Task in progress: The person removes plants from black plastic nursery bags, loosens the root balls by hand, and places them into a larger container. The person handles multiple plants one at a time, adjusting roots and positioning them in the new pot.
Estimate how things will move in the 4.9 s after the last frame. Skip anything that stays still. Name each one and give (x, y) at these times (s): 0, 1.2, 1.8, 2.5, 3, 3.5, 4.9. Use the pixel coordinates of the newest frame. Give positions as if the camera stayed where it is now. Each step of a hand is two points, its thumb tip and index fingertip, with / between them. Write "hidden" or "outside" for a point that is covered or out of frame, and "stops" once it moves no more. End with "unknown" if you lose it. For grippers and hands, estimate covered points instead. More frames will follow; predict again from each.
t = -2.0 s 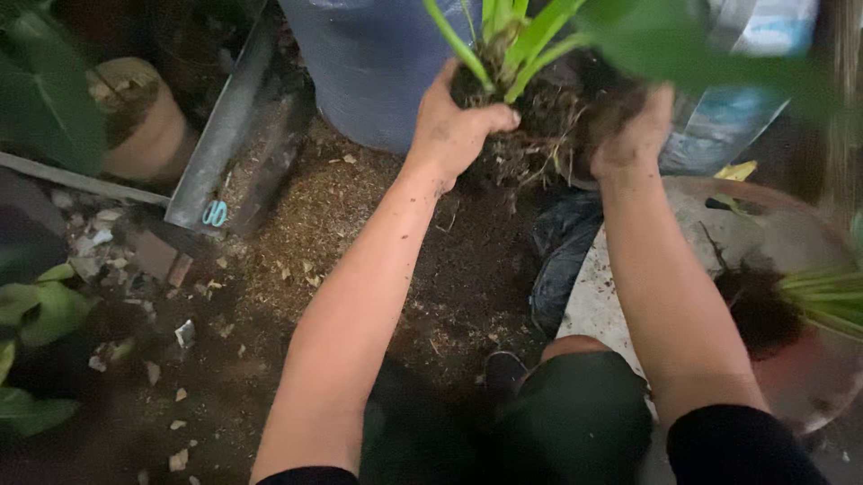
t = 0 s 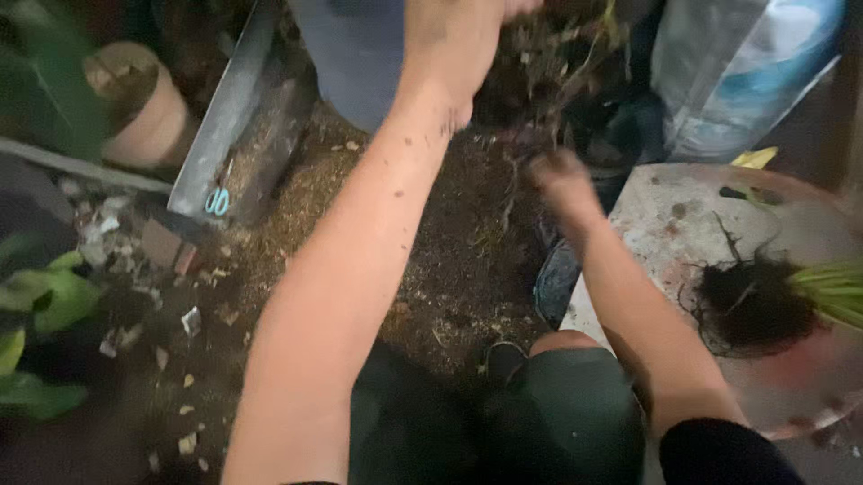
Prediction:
leafy green plant with dark root ball: (553, 47) (752, 263) (729, 241) (749, 233) stops
broad-leaved plant with long roots: (20, 388) (20, 388) (20, 388) (20, 388) (20, 388) (20, 388) (165, 380)
yellowing leaf: (9, 350) (9, 350) (9, 350) (9, 350) (9, 350) (9, 350) (123, 310)
left hand: (523, 10)/outside (713, 267)/(735, 219) (694, 256)/(675, 214) (575, 214)/(565, 184) (288, 285)/(285, 287) (53, 396)/(95, 375) (222, 359)/(215, 363)
right hand: (539, 161)/(551, 146) (689, 281)/(746, 281) (643, 272)/(714, 281) (674, 311)/(731, 294) (507, 186)/(504, 163) (553, 213)/(543, 184) (406, 247)/(405, 244)

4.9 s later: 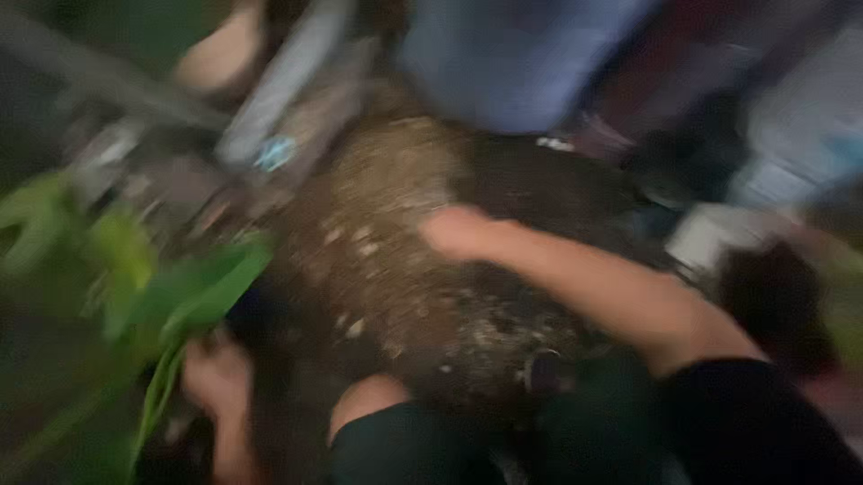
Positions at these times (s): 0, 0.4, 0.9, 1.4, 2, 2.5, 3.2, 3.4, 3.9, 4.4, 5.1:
broad-leaved plant with long roots: (155, 344) (171, 313) (206, 315) (207, 309) (201, 316) (194, 326) (193, 328) (199, 324) (190, 321) (218, 309) (220, 326)
scissors with light blue handles: (274, 154) (274, 154) (274, 154) (274, 154) (281, 149) (292, 301) (246, 309) (247, 307) (319, 196) (279, 142) (281, 147)
yellowing leaf: (124, 256) (160, 246) (198, 248) (201, 238) (209, 234) (208, 237) (201, 240) (207, 236) (224, 280) (224, 280) (324, 220)
black plastic nursery bag: (245, 313) (238, 302) (277, 290) (230, 288) (208, 288) (254, 302) (245, 301) (250, 298) (228, 281) (245, 290) (240, 313)
left hand: (218, 327)/(205, 331) (221, 298)/(182, 301) (280, 295)/(245, 287) (270, 285)/(240, 289) (262, 289)/(245, 276) (243, 288)/(245, 283) (232, 282)/(236, 271) (236, 281)/(241, 273) (252, 293)/(233, 273) (299, 310)/(271, 309) (275, 343)/(251, 369)
right hand: (444, 239)/(441, 235) (420, 222)/(423, 223) (372, 169)/(360, 150) (317, 157)/(289, 118) (312, 140)/(306, 129) (333, 296)/(321, 273) (284, 313)/(292, 273) (284, 310)/(289, 275) (340, 200)/(341, 181) (289, 137)/(304, 126) (385, 257)/(382, 245)

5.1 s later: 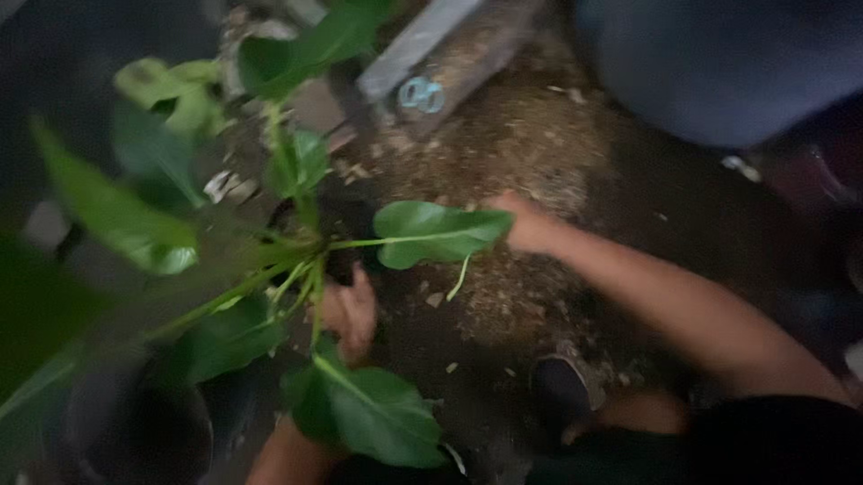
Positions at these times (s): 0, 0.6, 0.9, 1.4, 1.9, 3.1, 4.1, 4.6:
broad-leaved plant with long roots: (313, 248) (283, 232) (287, 227) (322, 235) (295, 225) (238, 254) (564, 137) (576, 139)
yellowing leaf: (472, 252) outside outside hidden hidden hidden outside outside
black plastic nursery bag: (330, 236) (308, 235) (316, 226) (337, 215) (341, 224) (320, 239) (752, 216) (748, 220)
left hand: (353, 274)/(327, 288) (314, 250)/(290, 264) (311, 248)/(285, 261) (340, 226)/(323, 233) (314, 210)/(317, 233) (273, 238)/(287, 242) (644, 150)/(678, 152) (645, 168)/(679, 168)
right hand: (484, 235)/(484, 220) outside outside (791, 337)/(801, 334) (704, 307)/(736, 280) (521, 315)/(525, 290) (765, 255)/(778, 242) (749, 239)/(744, 243)

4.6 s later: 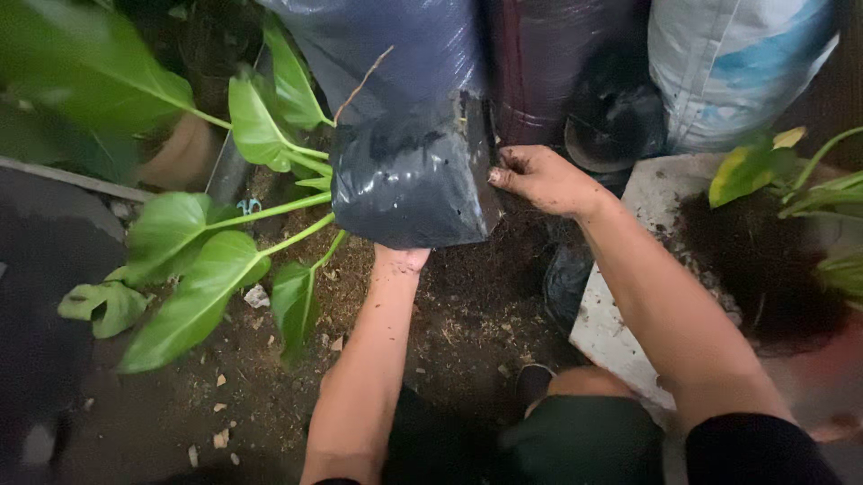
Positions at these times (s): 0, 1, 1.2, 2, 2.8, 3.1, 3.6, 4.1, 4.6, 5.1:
broad-leaved plant with long roots: (328, 182) (344, 178) (357, 178) (357, 211) (396, 217) (409, 221) (417, 216) (404, 191) (385, 190) (374, 187)
black plastic nursery bag: (411, 171) (447, 164) (466, 161) (645, 71) (646, 94) stops
left hand: (387, 174)/(411, 162) (393, 177)/(406, 165) (390, 181)/(401, 171) (373, 227)/(379, 226) (411, 221)/(403, 224) (428, 228)/(428, 229) (426, 225)/(420, 217) (420, 203)/(420, 203) (407, 197)/(411, 188) (396, 191)/(402, 182)
right hand: (493, 178)/(501, 182) (551, 163)/(554, 172) (581, 158)/(579, 152) (587, 125)/(601, 118) (471, 210)/(486, 148) (461, 205)/(457, 163) (498, 185)/(511, 170) (527, 178)/(528, 159) (535, 173)/(533, 144) (534, 182)/(543, 159)

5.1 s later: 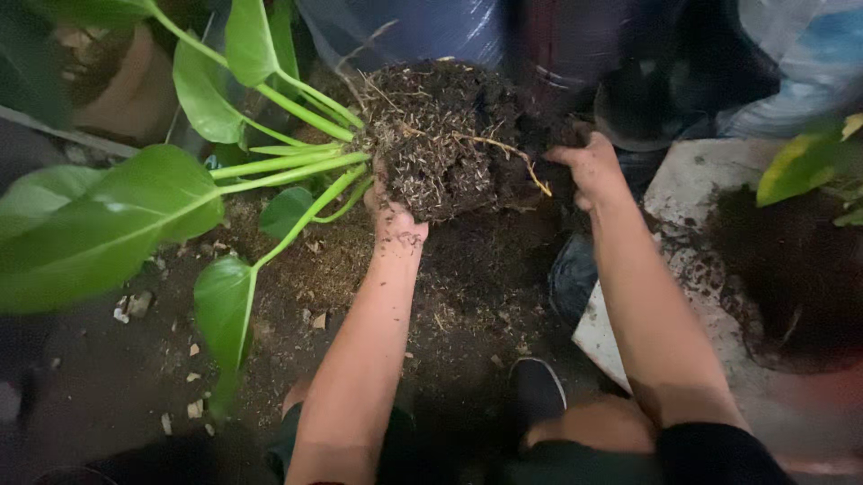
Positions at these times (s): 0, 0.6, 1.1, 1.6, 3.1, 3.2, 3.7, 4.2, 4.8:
broad-leaved plant with long roots: (367, 148) (380, 144) (378, 149) (374, 162) (445, 90) (432, 78) (513, 73) (482, 104) (449, 131)
left hand: (391, 156)/(399, 145) (402, 157)/(413, 144) (383, 160)/(401, 145) (370, 169)/(394, 154) (444, 155)/(412, 122) (433, 160)/(404, 130) (474, 150)/(458, 106) (477, 139)/(469, 120) (452, 139)/(444, 122)
right hand: (549, 155)/(560, 128) (543, 148)/(559, 121) (534, 166)/(533, 109) (546, 179)/(561, 133) (557, 119)/(535, 121) (558, 118)/(534, 114) (605, 124)/(581, 112) (569, 148)/(570, 118) (548, 165)/(566, 86)

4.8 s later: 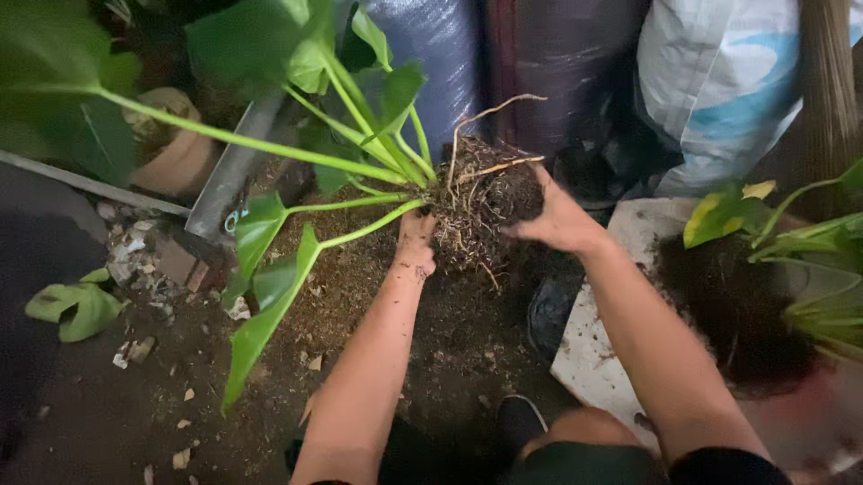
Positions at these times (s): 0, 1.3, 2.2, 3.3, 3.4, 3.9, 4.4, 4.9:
broad-leaved plant with long roots: (437, 191) (433, 207) (405, 193) (387, 188) (391, 188) (388, 181) (330, 136) (339, 142)
left hand: (439, 198)/(433, 185) (435, 225)/(427, 198) (409, 203)/(409, 194) (394, 204)/(384, 197) (401, 200)/(397, 192) (395, 195)/(378, 193) (332, 146)/(350, 133) (345, 162)/(352, 152)
right hand: (520, 218)/(531, 157) (492, 201)/(494, 157) (499, 220)/(509, 175) (506, 213)/(509, 168) (501, 214)/(509, 166) (505, 223)/(513, 178) (516, 214)/(533, 173) (502, 218)/(506, 189)

